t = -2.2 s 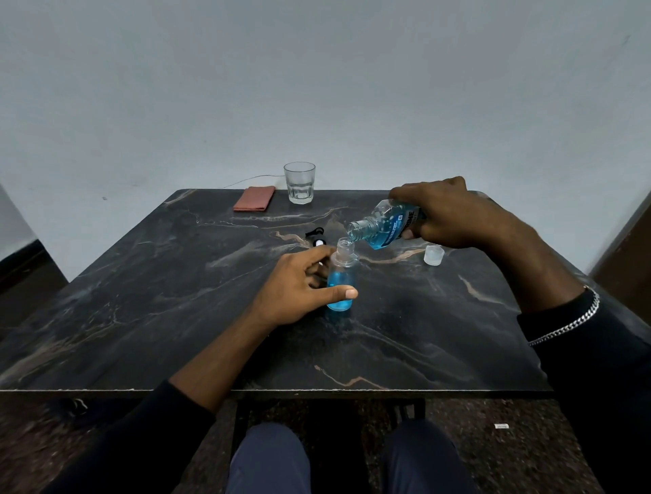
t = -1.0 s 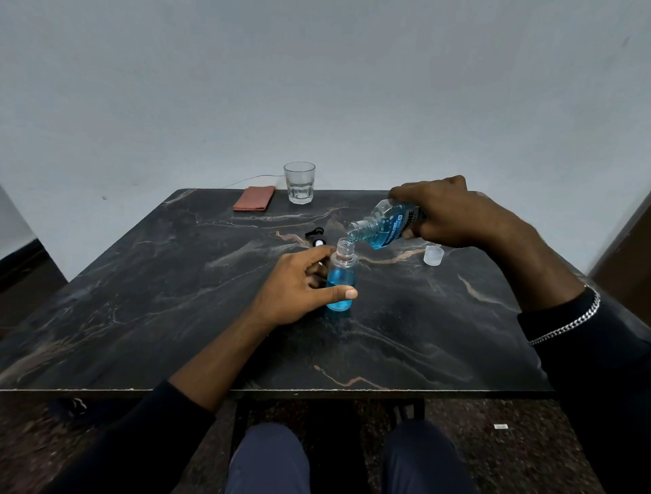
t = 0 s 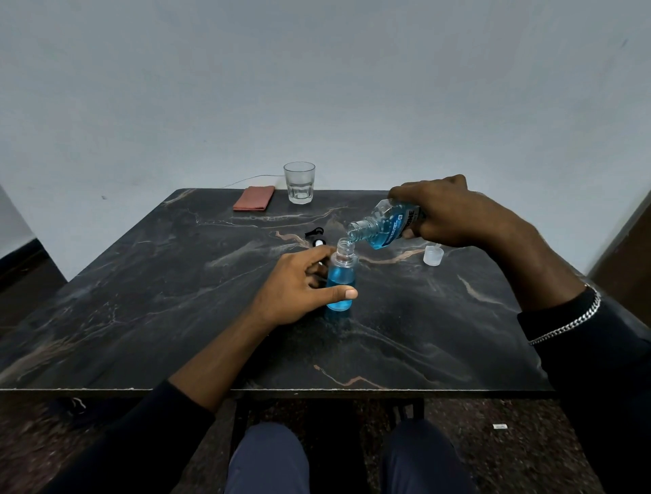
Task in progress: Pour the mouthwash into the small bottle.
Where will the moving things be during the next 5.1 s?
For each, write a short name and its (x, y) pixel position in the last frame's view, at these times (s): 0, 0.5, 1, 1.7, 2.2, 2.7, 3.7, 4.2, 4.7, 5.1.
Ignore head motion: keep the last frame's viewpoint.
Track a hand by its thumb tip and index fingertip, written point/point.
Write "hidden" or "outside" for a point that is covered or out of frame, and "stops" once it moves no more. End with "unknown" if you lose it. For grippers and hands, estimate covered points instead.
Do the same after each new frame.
Listerine mouthwash bottle: (392, 222) (391, 222) (391, 222) (391, 222) (390, 221) (391, 221) (391, 221) (391, 224) (393, 227) (395, 203)
small clear bottle: (342, 277) (342, 277) (342, 277) (343, 278) (342, 277) (342, 277) (342, 277) (342, 277) (341, 274) (328, 261)
left hand: (353, 287)/(346, 256) (353, 287)/(346, 256) (353, 286)/(345, 255) (353, 287)/(346, 253) (353, 286)/(345, 252) (353, 287)/(346, 253) (353, 287)/(347, 252) (355, 286)/(347, 252) (353, 284)/(344, 254) (342, 270)/(332, 237)
right hand: (406, 227)/(391, 201) (405, 226)/(390, 200) (406, 227)/(390, 202) (406, 227)/(390, 201) (405, 226)/(389, 200) (405, 225)/(389, 201) (405, 226)/(389, 200) (406, 227)/(389, 200) (399, 238)/(388, 209) (392, 216)/(386, 193)

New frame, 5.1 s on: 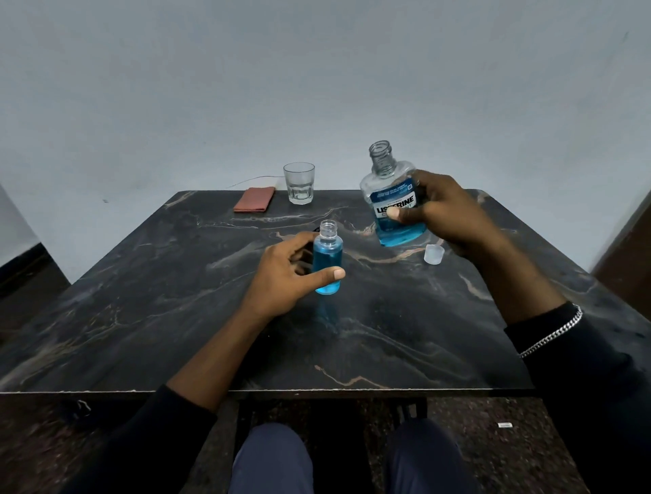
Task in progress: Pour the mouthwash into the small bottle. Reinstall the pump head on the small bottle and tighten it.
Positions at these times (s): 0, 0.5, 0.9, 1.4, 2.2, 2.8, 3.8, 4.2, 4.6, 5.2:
Listerine mouthwash bottle: (394, 202) (385, 212) (382, 222) (384, 222) (377, 215) stops
small clear bottle: (328, 261) (290, 242) (284, 245) (287, 247) (292, 252) (292, 252) (303, 260) stops
black pump head with tube: (313, 236) (313, 236) (313, 236) (313, 236) (313, 236) (315, 243) (298, 183) (298, 216) stops
left hand: (342, 269)/(331, 237) (305, 245)/(295, 224) (298, 246)/(287, 227) (301, 248)/(288, 229) (306, 257)/(293, 237) (305, 258)/(294, 237) (313, 266)/(308, 246) stops
right hand: (391, 215)/(385, 192) (381, 224)/(379, 203) (378, 232)/(378, 211) (379, 236)/(378, 215) (316, 191)/(324, 195) (308, 235)/(318, 235) (298, 189)/(296, 185) (298, 223)/(294, 217) (289, 236)/(303, 226) (288, 239)/(301, 221)

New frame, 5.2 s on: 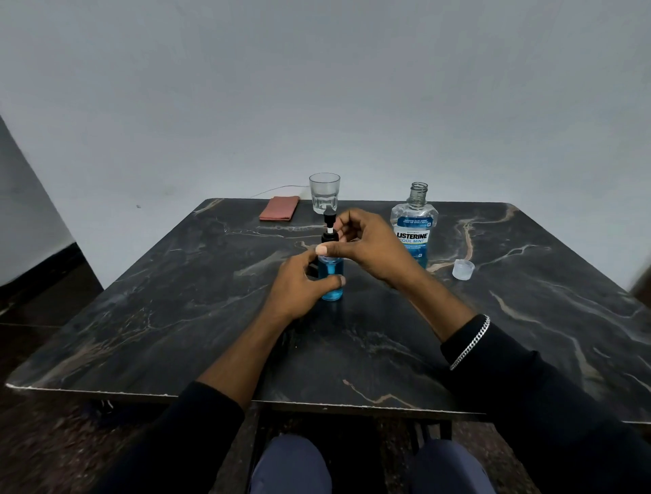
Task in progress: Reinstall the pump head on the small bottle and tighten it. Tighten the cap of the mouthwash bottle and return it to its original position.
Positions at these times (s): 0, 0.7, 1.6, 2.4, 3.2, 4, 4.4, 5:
left hand: (342, 278)/(334, 253) (342, 276)/(335, 257) (344, 278)/(337, 259) (345, 279)/(337, 260) (350, 280)/(337, 257) (348, 276)/(329, 256) (351, 276)/(332, 255) (360, 279)/(324, 243)
right hand: (318, 250)/(331, 233) (324, 249)/(326, 225) (324, 249)/(325, 230) (330, 251)/(328, 230) (333, 247)/(325, 230) (332, 248)/(323, 231) (333, 251)/(325, 231) (350, 251)/(352, 233)

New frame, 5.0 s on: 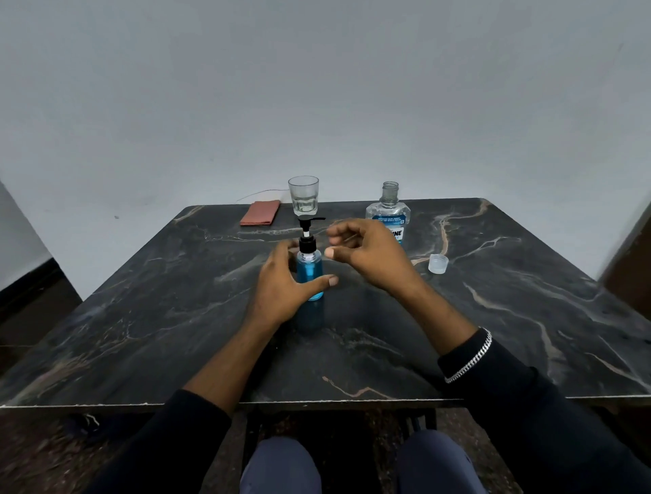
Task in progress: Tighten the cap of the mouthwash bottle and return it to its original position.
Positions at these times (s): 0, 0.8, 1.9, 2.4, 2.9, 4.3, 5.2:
Listerine mouthwash bottle: (389, 224) (389, 224) (388, 235) (388, 235) (388, 236) (393, 233) (399, 191)
translucent mouthwash cap: (437, 264) hidden (393, 186) (393, 188) (392, 190) (397, 190) (403, 157)
left hand: (337, 278)/(302, 245) (413, 258)/(367, 207) (387, 247)/(377, 235) (388, 247)/(376, 232) (387, 248)/(376, 232) (383, 250)/(378, 240) (387, 208)/(383, 202)
right hand: (326, 251)/(328, 233) (431, 262)/(431, 247) (394, 188)/(396, 181) (378, 200)/(406, 192) (391, 203)/(380, 191) (394, 260)/(397, 245) (400, 212)/(403, 204)

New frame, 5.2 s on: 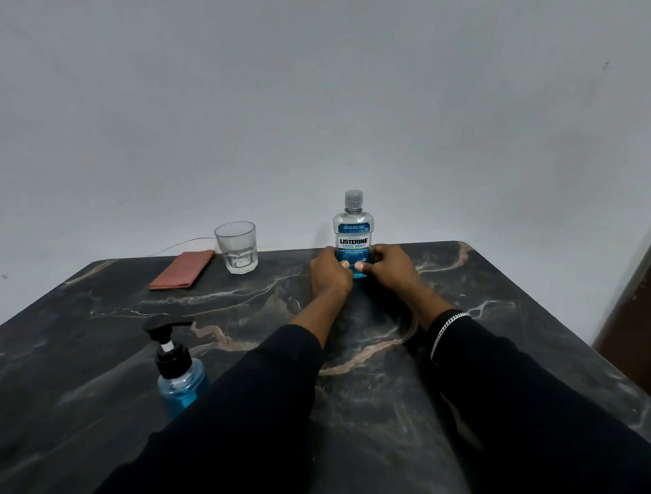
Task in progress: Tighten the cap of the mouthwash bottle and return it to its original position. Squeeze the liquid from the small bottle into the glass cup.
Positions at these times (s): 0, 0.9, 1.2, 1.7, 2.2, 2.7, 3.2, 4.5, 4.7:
Listerine mouthwash bottle: (354, 240) (354, 226) stops
small clear bottle: (184, 389) (184, 389) (184, 389) (184, 389) (184, 389) (197, 395) (261, 357) (305, 320) (305, 320)
black pump head with tube: (170, 348) (170, 348) (170, 348) (170, 348) (170, 348) (184, 336) (255, 306) (304, 280) (304, 280)
left hand: (340, 262)/(337, 254) (345, 247)/(330, 238) (348, 259)/(329, 245) (342, 323)/(329, 303) (252, 453)/(246, 468) (172, 429)/(173, 384) (261, 396)/(226, 394) (194, 277)/(195, 272) (207, 257)/(202, 244)
right hand: (357, 268)/(362, 255) (355, 252)/(366, 239) (358, 264)/(376, 238) (340, 308)/(348, 277) (283, 379)/(275, 340) (135, 426)/(183, 378) (237, 376)/(243, 327) (201, 278)/(228, 268) (204, 257)/(243, 253)

